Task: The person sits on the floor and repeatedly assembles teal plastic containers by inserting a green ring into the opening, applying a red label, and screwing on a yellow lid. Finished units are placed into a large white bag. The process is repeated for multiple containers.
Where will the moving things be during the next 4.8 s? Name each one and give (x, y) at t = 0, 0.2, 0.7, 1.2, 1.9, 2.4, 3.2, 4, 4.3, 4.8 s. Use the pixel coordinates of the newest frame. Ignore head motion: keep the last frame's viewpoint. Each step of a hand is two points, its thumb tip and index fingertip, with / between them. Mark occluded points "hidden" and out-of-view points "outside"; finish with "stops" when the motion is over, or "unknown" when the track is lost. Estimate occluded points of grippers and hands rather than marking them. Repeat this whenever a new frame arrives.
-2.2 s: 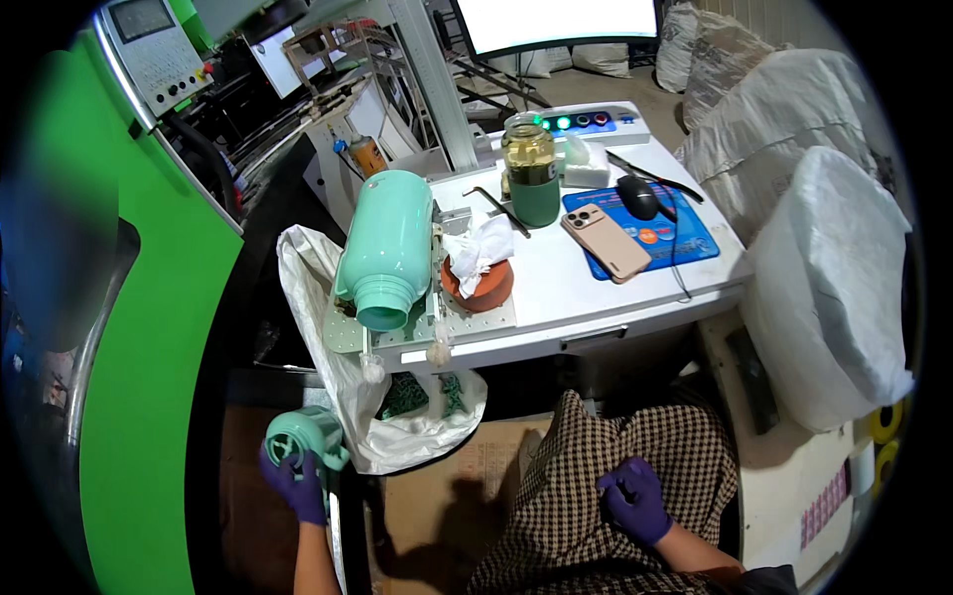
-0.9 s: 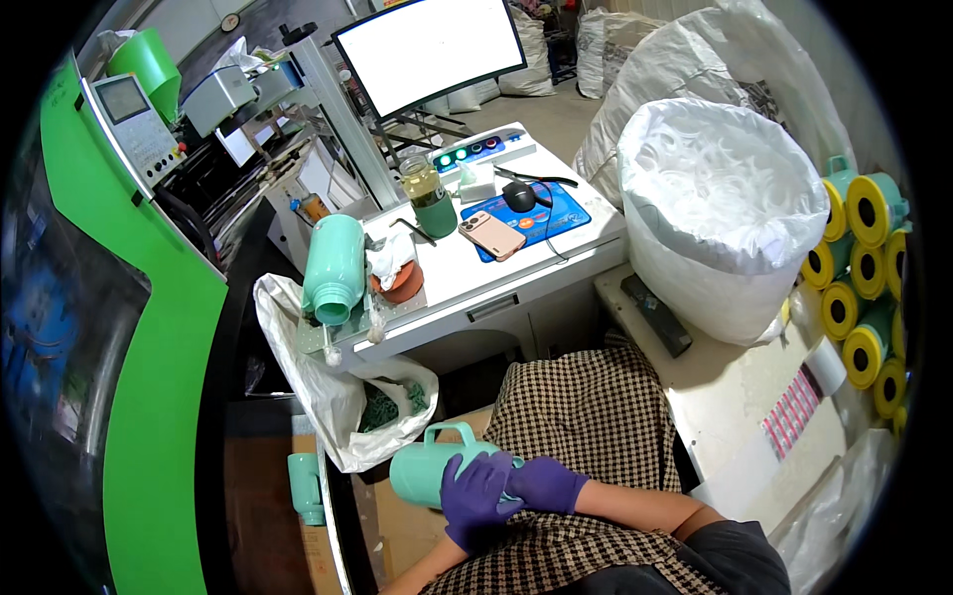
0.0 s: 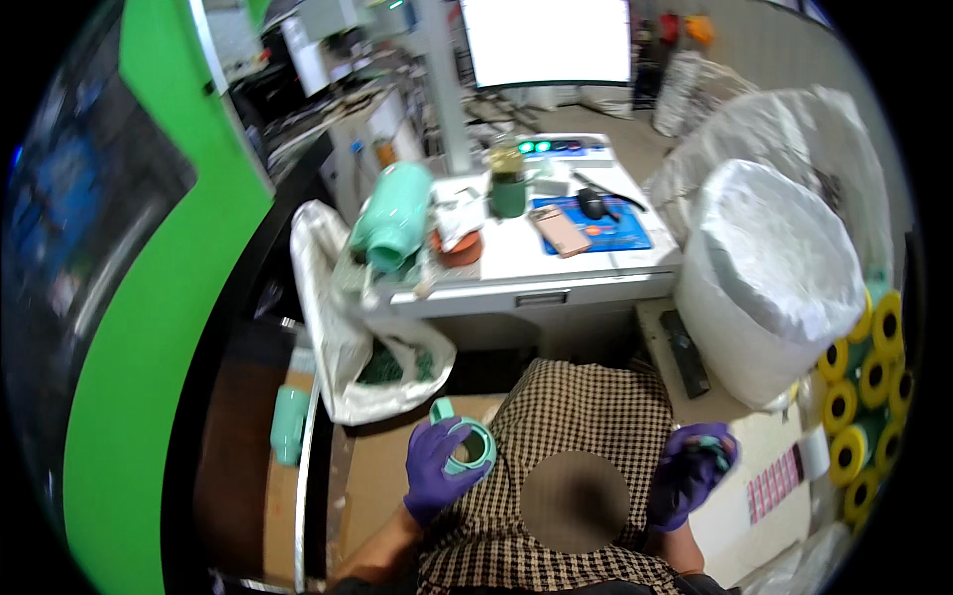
teal plastic flask shell with handle: (463, 443) (449, 452) (465, 449) (477, 442) (488, 409) (486, 406) (529, 410) (569, 427) (560, 426) (558, 432)
teal plastic offcut: (706, 451) (498, 420) hidden hidden hidden hidden hidden hidden hidden hidden
left hand: (489, 466)/(468, 435) (484, 483)/(465, 472) (471, 477)/(448, 472) (500, 472)/(476, 463) (505, 429)/(470, 386) (527, 436)/(514, 398) (531, 456)/(526, 412) (516, 505)/(528, 510) (510, 481)/(528, 491) (518, 481)/(553, 501)
right hand: (622, 471)/(624, 447) (496, 433)/(484, 402) (641, 368)/(637, 345) (774, 234)/(772, 212) (515, 461)/(512, 432) (511, 456)/(505, 439) (510, 476)/(505, 461) (744, 494)/(750, 495) (711, 461)/(717, 457) (609, 389)/(605, 394)

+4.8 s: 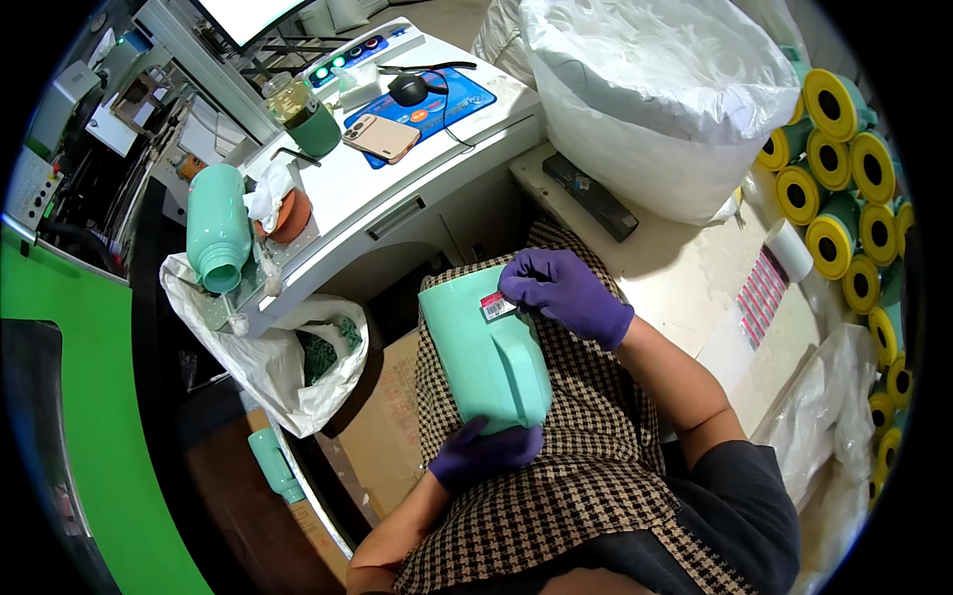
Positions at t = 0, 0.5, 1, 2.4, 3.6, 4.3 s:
teal plastic flask shell with handle: (485, 354) (484, 350) (262, 466) (224, 207) (218, 222) (218, 222)
teal plastic flask shell with handle: (217, 226) (217, 226) (220, 220) (515, 414) (457, 330) (510, 357)
yellow lid with black center: hidden hidden hidden hidden (820, 473) (694, 298)
small red and white label: (497, 305) (472, 298) hidden hidden hidden hidden
left hand: (482, 415)/(528, 419) (498, 445)/(512, 439) (304, 532)/(295, 508) (267, 254)/(206, 252) (362, 334)/(359, 305) (395, 373)/(420, 351)
right hand: (509, 289)/(509, 295) (499, 283)/(506, 244) (262, 275)/(241, 270) (576, 430)/(565, 392) (825, 459)/(836, 434) (672, 336)/(686, 298)

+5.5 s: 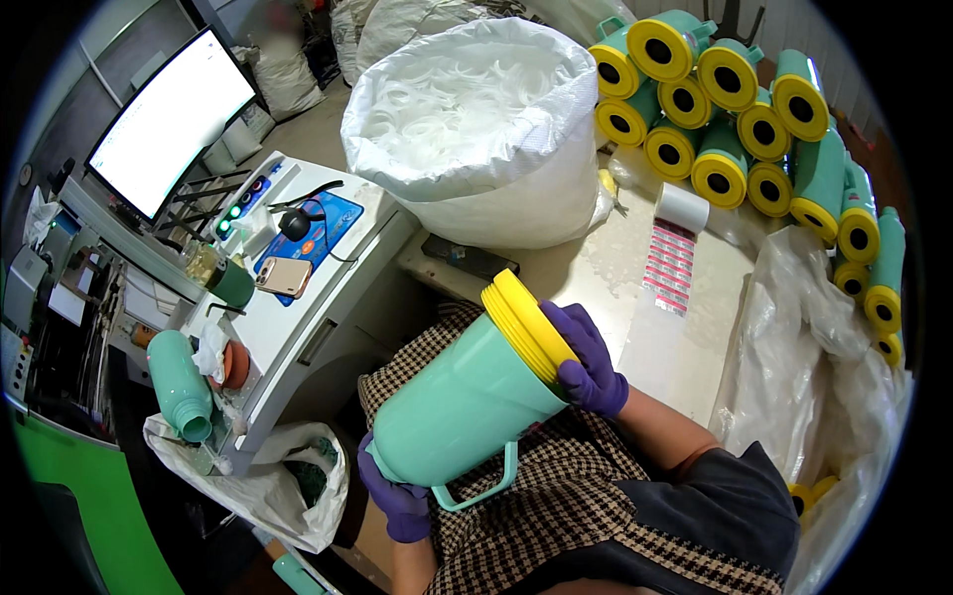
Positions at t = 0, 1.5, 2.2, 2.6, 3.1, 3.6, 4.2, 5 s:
teal flask with yellow lid: (800, 98) (800, 98) (800, 98) (800, 98) (800, 98) (800, 98) (800, 98) (796, 24)
left hand: (361, 455)/(377, 433) (517, 437)/(509, 420) (513, 436)/(508, 421) (511, 437)/(506, 425) (499, 437)/(498, 429) (509, 438)/(505, 421) (502, 438)/(499, 431) (499, 427)/(495, 431)

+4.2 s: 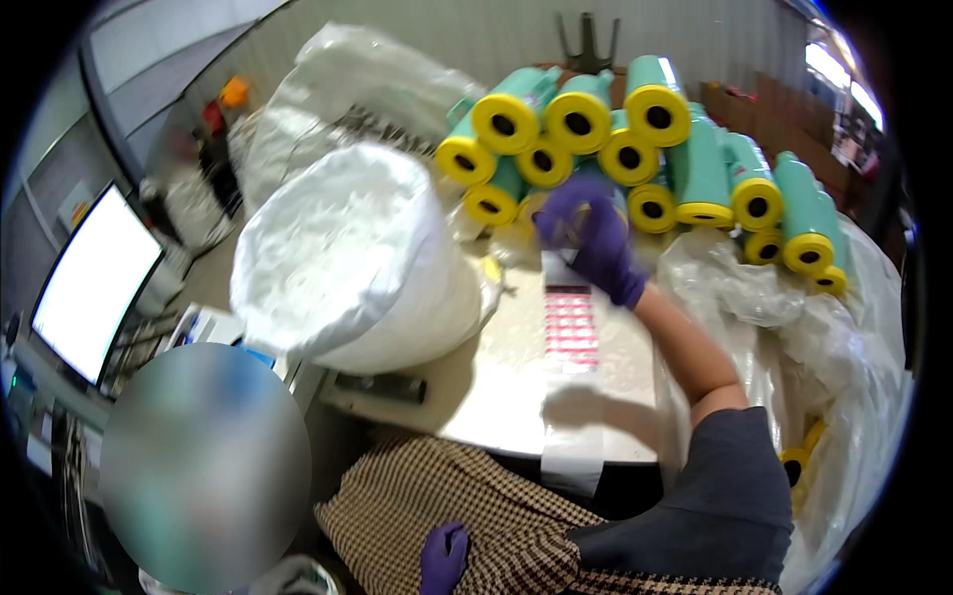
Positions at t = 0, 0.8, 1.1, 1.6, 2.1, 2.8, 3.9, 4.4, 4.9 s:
teal flask with yellow lid: (655, 104) (655, 31) (578, 42) hidden hidden hidden hidden hidden hidden
teal flask with yellow lid: (581, 113) (581, 113) (581, 113) (601, 70) hidden hidden hidden hidden hidden
teal flask with yellow lid: (514, 112) (514, 112) (514, 112) (514, 112) (531, 103) hidden hidden hidden hidden
teal flask with yellow lid: (628, 152) (628, 152) (628, 152) (628, 152) (628, 152) (631, 127) hidden hidden hidden
left hand: (460, 538)/(457, 532) (458, 527)/(457, 531) (459, 526)/(457, 530) (467, 525)/(463, 533) (462, 528)/(459, 536) (466, 532)/(460, 537) (466, 529)/(462, 533) (407, 586)/(395, 576) outside
right hand: (539, 275)/(530, 244) (681, 45)/(708, 34) (567, 95)/(574, 38) (630, 59)/(649, 55) (532, 165)/(509, 151) (643, 117)/(641, 81) (562, 385)/(538, 369) (416, 587)/(388, 589) (413, 583)/(399, 586)

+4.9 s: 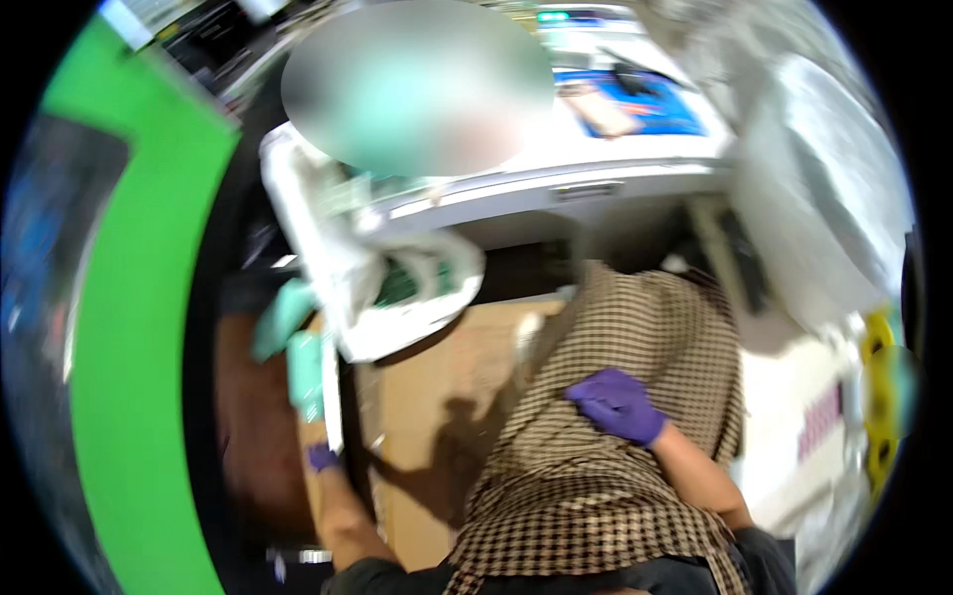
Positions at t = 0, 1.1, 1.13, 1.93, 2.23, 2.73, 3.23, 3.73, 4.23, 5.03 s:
teal plastic flask shell with handle: (283, 317) (374, 394) (376, 396) (530, 399) (515, 381) (555, 396) (602, 398) (574, 265) (570, 324) (556, 348)
left hand: (333, 442)/(330, 446) (442, 383)/(435, 365) (445, 397)/(439, 378) (571, 412)/(553, 359) (594, 404)/(613, 372) (600, 426)/(625, 384) (542, 422)/(540, 386) (454, 355)/(451, 361) (445, 380)/(442, 387) (575, 392)/(600, 343)
right hand: (577, 407)/(563, 396) (541, 404)/(529, 386) (537, 403)/(523, 379) (568, 433)/(560, 396) (568, 430)/(571, 410) (608, 437)/(596, 423) (626, 410)/(629, 400) (613, 347)/(606, 343) (594, 368)/(590, 358) (592, 394)/(590, 376)

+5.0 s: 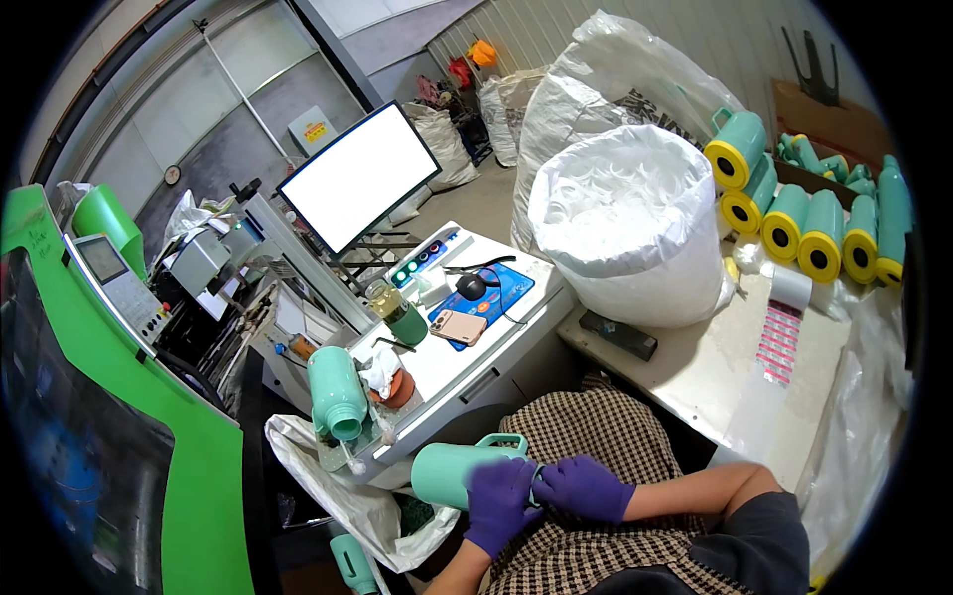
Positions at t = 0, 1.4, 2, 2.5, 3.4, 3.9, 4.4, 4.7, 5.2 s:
teal plastic flask shell with handle: (468, 476) (482, 514) (484, 489) (472, 499) (472, 487) (471, 488) (487, 489) (531, 468) (534, 475)
small red and white label: hidden hidden hidden hidden hidden hidden hidden (777, 367) (746, 376)
left hand: (542, 502)/(533, 463) (508, 524)/(492, 523) (534, 513)/(517, 499) (508, 512)/(473, 493) (516, 494)/(491, 465) (520, 492)/(499, 466) (513, 520)/(484, 485) (537, 544)/(544, 544) (557, 548)/(569, 545)
right hand: (552, 497)/(541, 486) (481, 485)/(456, 461) (641, 189)/(641, 174) (578, 282)/(585, 267) (510, 513)/(505, 501) (514, 502)/(509, 496) (570, 504)/(555, 493) (770, 369)/(775, 360) (750, 379)/(754, 376)

